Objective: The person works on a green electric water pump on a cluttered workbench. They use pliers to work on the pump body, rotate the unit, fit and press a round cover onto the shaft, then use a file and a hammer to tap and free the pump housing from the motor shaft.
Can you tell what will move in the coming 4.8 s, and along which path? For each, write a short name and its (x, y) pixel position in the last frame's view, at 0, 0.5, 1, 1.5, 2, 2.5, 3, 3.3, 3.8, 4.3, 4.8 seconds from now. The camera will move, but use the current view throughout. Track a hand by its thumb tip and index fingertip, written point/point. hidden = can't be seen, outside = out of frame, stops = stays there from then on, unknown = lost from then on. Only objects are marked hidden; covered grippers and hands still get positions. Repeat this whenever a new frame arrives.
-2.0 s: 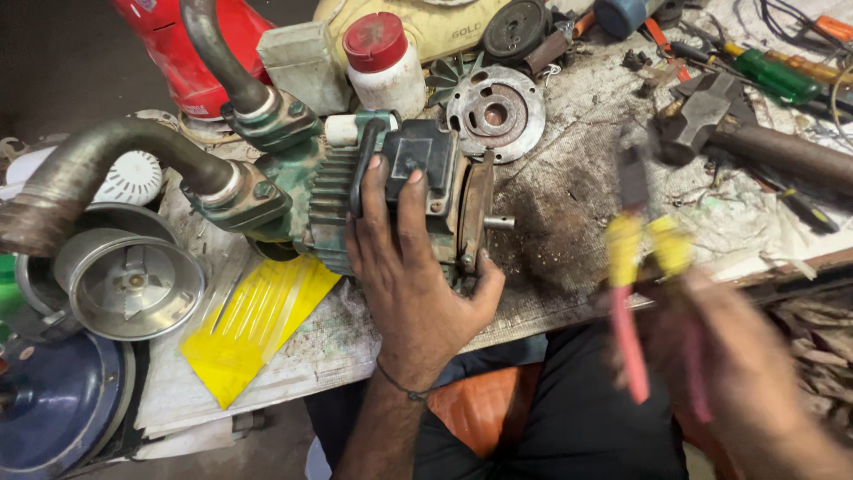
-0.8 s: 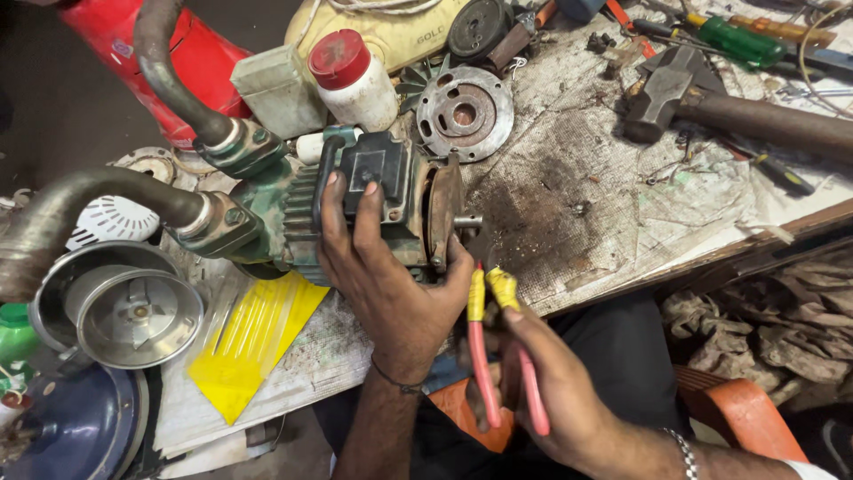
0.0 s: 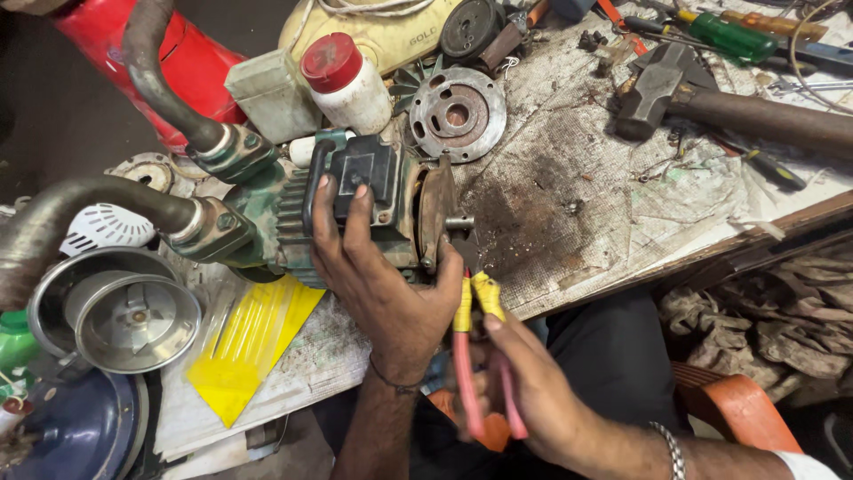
green electric water pump: (327, 216) (321, 217) (268, 215) (344, 224) (349, 229) (347, 224) (344, 224) stops
pliers with red and yellow handles: (476, 301) (547, 272) (521, 262) (497, 273) (481, 278) (586, 280) (474, 291) (491, 290) (487, 282) (527, 255) (554, 234)
left hand: (440, 242)/(359, 190) (439, 241)/(358, 190) (480, 210)/(424, 129) (460, 167)/(420, 170) (444, 199)/(420, 165) (438, 197)/(417, 173) (434, 197)/(420, 173) (437, 190)/(422, 172) (435, 184)/(419, 166) (427, 203)/(424, 161) (429, 197)/(421, 160)
right hand: (493, 326)/(461, 323) (560, 306)/(528, 291) (518, 315)/(500, 288) (525, 335)/(489, 307) (521, 337)/(475, 285) (595, 357)/(558, 313) (503, 343)/(466, 295) (521, 338)/(472, 297) (509, 320)/(476, 300) (567, 302)/(511, 275) (592, 292)/(524, 280)

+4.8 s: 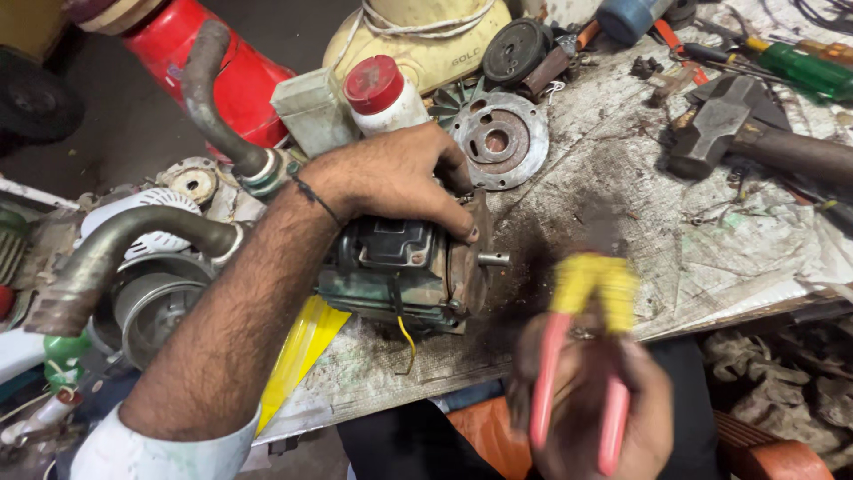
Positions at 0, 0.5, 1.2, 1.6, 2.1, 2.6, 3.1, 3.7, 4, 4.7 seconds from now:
green electric water pump: (371, 256) (373, 258) (374, 256) (373, 259) (373, 258) (371, 255) (383, 283) (392, 283) (381, 274) (377, 259)
pliers with red and yellow handles: (594, 284) (584, 297) (531, 350) (618, 345) (579, 353) (583, 272) (657, 239) (603, 251) (588, 239) (535, 166)
left hand: (463, 233)/(458, 191) (470, 224)/(454, 193) (470, 221)/(452, 195) (470, 222)/(453, 195) (471, 218)/(455, 195) (456, 241)/(460, 182) (467, 254)/(457, 206) (472, 246)/(463, 204) (464, 242)/(453, 207) (474, 249)/(448, 185)
right hand: (632, 351)/(559, 329) (627, 335)/(563, 335) (538, 386)/(501, 369) (617, 428)/(585, 376) (545, 429)/(524, 365) (609, 342)/(572, 306) (623, 309)/(623, 261) (588, 324)/(589, 273) (559, 307)/(565, 250) (501, 206)/(509, 192)

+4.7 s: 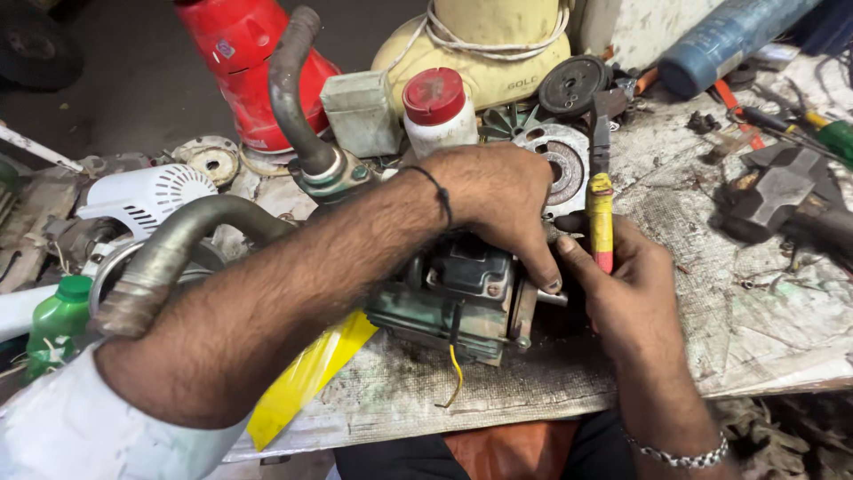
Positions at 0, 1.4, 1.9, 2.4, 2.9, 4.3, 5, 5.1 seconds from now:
pliers with red and yellow handles: (601, 207) (585, 210) (644, 235) (548, 349) (570, 360) (541, 407) (557, 377) (558, 377)
left hand: (538, 284)/(508, 212) (544, 276)/(522, 219) (535, 264)/(514, 223) (528, 265)/(512, 237) (528, 261)/(511, 241) (528, 261)/(510, 231) (529, 259)/(510, 236) (529, 262)/(513, 238)
right hand: (560, 242)/(567, 228) (549, 248)/(549, 217) (638, 280)/(616, 246) (608, 404)/(558, 375) (588, 418)/(548, 360) outside/(534, 409) (582, 438)/(547, 392) (599, 442)/(555, 402)

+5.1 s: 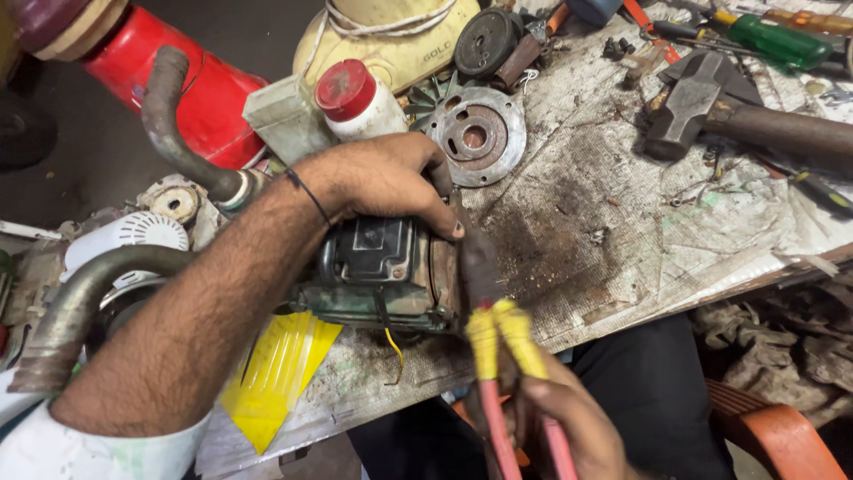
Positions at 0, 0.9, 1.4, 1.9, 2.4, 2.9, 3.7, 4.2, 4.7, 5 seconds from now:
pliers with red and yellow handles: (498, 333) (615, 193) (614, 207) stops
flat metal file with blue label: hidden outside outside outside outside (750, 166) (480, 348) (578, 351) (510, 325) (540, 325)
hammer with wooden handle: (733, 120) (733, 120) (741, 119) (712, 100) stops
left hand: (448, 233)/(438, 212) (448, 230)/(442, 184) (455, 231)/(448, 156) (458, 231)/(445, 156) (458, 231)/(447, 157) (453, 221)/(454, 160) (449, 216)/(454, 160) (448, 213)/(450, 145) (447, 216)/(448, 136) (451, 215)/(450, 132)
right hand: (540, 384)/(503, 356) (638, 245)/(668, 206) (771, 157)/(815, 124) outside outside unknown

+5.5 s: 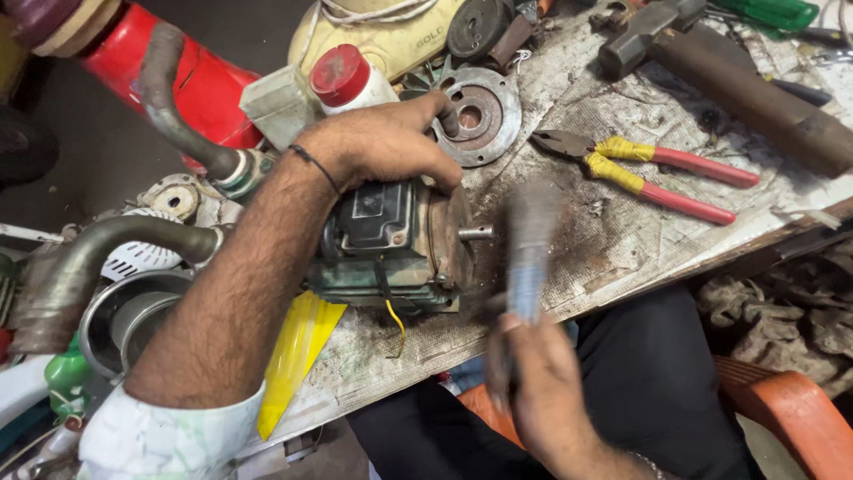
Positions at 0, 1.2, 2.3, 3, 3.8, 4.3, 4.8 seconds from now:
green electric water pump: (363, 236) (361, 238) (313, 221) (322, 217) (322, 228) (325, 230) (326, 235)
flat metal file with blue label: (526, 283) (478, 305) (600, 150) (543, 215) (551, 247) (481, 245) (486, 253)
left hand: (450, 184)/(447, 115) (445, 184)/(444, 122) (458, 245)/(334, 187) (443, 255)/(319, 203) (441, 290)/(316, 224) (452, 303)/(321, 232) (456, 304)/(324, 236)
right hand: (497, 322)/(482, 316) (482, 334)/(472, 333) (625, 186)/(614, 172) (556, 189)/(526, 171) (509, 205)/(501, 191) (508, 208)/(488, 184) (511, 216)/(474, 179)

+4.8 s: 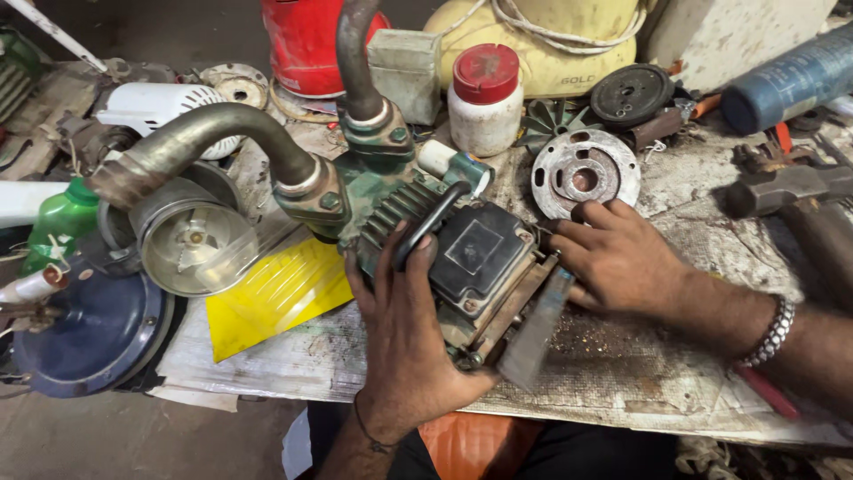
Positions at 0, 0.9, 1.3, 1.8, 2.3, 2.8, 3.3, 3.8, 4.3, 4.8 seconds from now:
green electric water pump: (420, 233) (418, 236) (417, 235) (419, 229) (421, 232) (421, 232) (442, 292) (437, 275) (432, 274) (437, 267)
flat metal file with blue label: (542, 317) (641, 353) (587, 345) (720, 254) (706, 249) stops
hammer with wooden handle: (810, 224) (810, 224) (810, 224) (810, 224) (810, 224) outside (569, 364) (577, 372) (597, 408) (547, 407)
left hand: (503, 359)/(426, 238) (501, 349)/(425, 243) (500, 353)/(425, 248) (502, 345)/(425, 240) (521, 343)/(423, 231) (523, 334)/(502, 191) (510, 307)/(507, 239) (513, 303)/(525, 245) (521, 300)/(537, 204) (516, 296)/(551, 202)
right hand: (572, 290)/(556, 237) (584, 298)/(566, 260) (579, 294)/(588, 272) (657, 309)/(650, 303) (735, 264)/(765, 266) (848, 250)/outside (560, 390)/(545, 385) (557, 406)/(545, 397) (562, 430)/(552, 406) (526, 447)/(523, 426)

